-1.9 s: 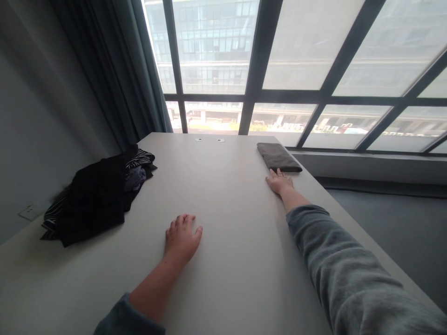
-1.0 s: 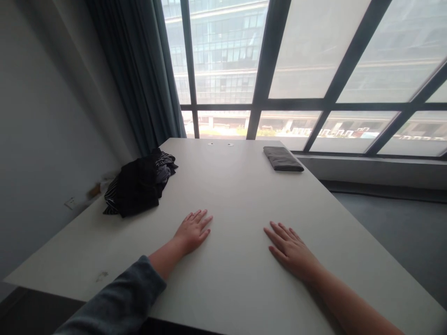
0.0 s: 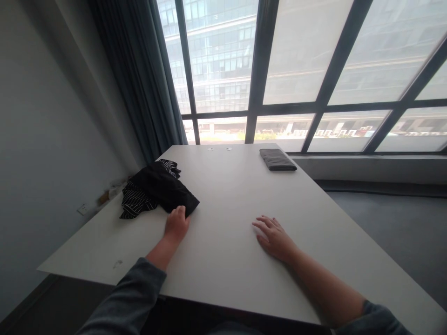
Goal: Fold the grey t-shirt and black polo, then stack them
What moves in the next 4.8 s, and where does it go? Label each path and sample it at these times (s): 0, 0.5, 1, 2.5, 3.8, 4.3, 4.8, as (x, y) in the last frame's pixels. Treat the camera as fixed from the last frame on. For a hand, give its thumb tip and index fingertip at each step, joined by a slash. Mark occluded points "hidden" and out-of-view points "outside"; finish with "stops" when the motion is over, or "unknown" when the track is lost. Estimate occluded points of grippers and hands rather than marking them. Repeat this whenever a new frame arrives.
black polo shirt: (166, 190) (203, 224) (227, 191) (230, 220) stops
left hand: (186, 215)/(186, 212) (234, 270)/(244, 262) (197, 165)/(206, 152) (232, 206)/(229, 212) (229, 206)/(230, 207) (225, 206)/(231, 199) (229, 206)/(234, 206)
right hand: (260, 236)/(252, 224) (254, 228)/(244, 222) (292, 156)/(277, 152) (250, 204)/(251, 211) (246, 210)/(252, 209) (250, 206)/(253, 204) (246, 208)/(250, 206)

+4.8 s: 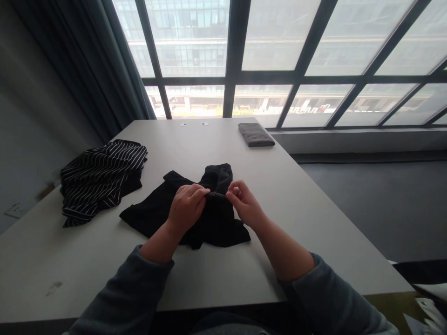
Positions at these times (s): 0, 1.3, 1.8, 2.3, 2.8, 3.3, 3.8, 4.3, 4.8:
left hand: (204, 194)/(210, 193) (194, 189)/(189, 194) (197, 190)/(195, 190) (210, 202)/(215, 195) (203, 202)/(212, 200) (194, 199)/(197, 199) (205, 201)/(202, 210) (209, 201)/(199, 200) (197, 189)/(188, 181)
right hand: (224, 195)/(228, 191) (238, 188)/(240, 197) (214, 211)/(211, 211) (213, 209)/(219, 214) (215, 217)/(214, 218) (218, 214)/(220, 212) (218, 208)/(222, 211) (237, 195)/(226, 193) (230, 202)/(219, 200)

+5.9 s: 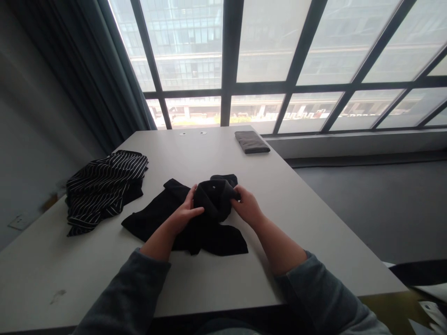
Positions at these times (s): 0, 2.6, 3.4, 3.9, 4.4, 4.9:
black polo shirt: (204, 219) (211, 221) (216, 224) (216, 223) (216, 224) (216, 220)
left hand: (204, 209)/(199, 185) (181, 162)/(180, 151) (174, 183)/(174, 180) (173, 187)/(169, 181) (174, 188)/(169, 182) (188, 173)/(183, 171)
right hand: (231, 199)/(232, 199) (231, 156)/(231, 145) (253, 178)/(253, 174) (253, 181)/(253, 174) unknown

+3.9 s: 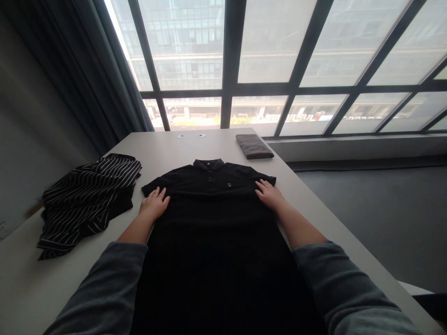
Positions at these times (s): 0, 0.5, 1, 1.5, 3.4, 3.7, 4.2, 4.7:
black polo shirt: (215, 237) (215, 238) (215, 235) (213, 230) (203, 231) stops
left hand: (168, 196)/(164, 188) (168, 197)/(163, 190) (185, 181)/(179, 179) (201, 172)/(198, 166) (169, 181)/(167, 176) (167, 180)/(160, 175) (168, 184)/(163, 177) (161, 189)/(152, 184)

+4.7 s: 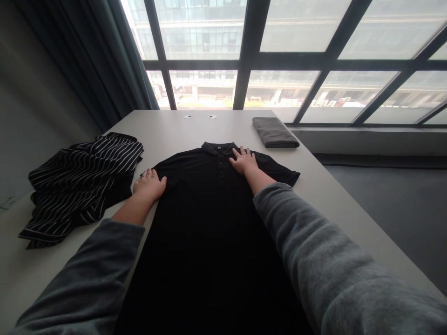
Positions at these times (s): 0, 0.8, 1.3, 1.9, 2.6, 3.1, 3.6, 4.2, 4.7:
black polo shirt: (212, 226) (220, 227) (219, 229) (223, 241) (220, 244) (222, 248) (211, 238) (203, 225) (203, 225)
left hand: (164, 176)/(154, 170) (169, 175)/(164, 166) (160, 178)/(159, 168) (168, 263)/(178, 238) (146, 276)/(155, 246) (138, 283)/(149, 252) (168, 192)/(165, 189) (173, 191)/(171, 189) (164, 185)/(166, 188)
right hand: (229, 158)/(234, 149) (261, 170)/(263, 161) (286, 181)/(283, 172) (281, 274)/(267, 245) (300, 295)/(285, 260) (303, 299)/(287, 262) (207, 209)/(204, 204) (180, 186)/(172, 184) (179, 188)/(171, 184)

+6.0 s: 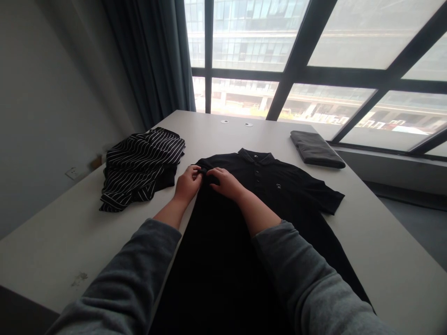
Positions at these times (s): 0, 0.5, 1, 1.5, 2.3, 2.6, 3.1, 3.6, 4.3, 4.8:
left hand: (201, 174)/(200, 169) (203, 178)/(199, 172) (203, 178)/(202, 176) (202, 181)/(206, 173) (200, 176)/(202, 176) (207, 183)/(205, 184) (201, 180)/(204, 181) (198, 181)/(196, 176) (200, 177)/(201, 165) (207, 168)/(217, 153)
right hand: (212, 185)/(205, 175) (212, 187)/(204, 179) (213, 182)/(206, 181) (214, 183)/(206, 182) (211, 181)/(206, 182) (212, 182)/(208, 180) (213, 184)/(207, 183) (210, 188)/(205, 183) (210, 192)/(204, 189) (212, 191)/(207, 193)

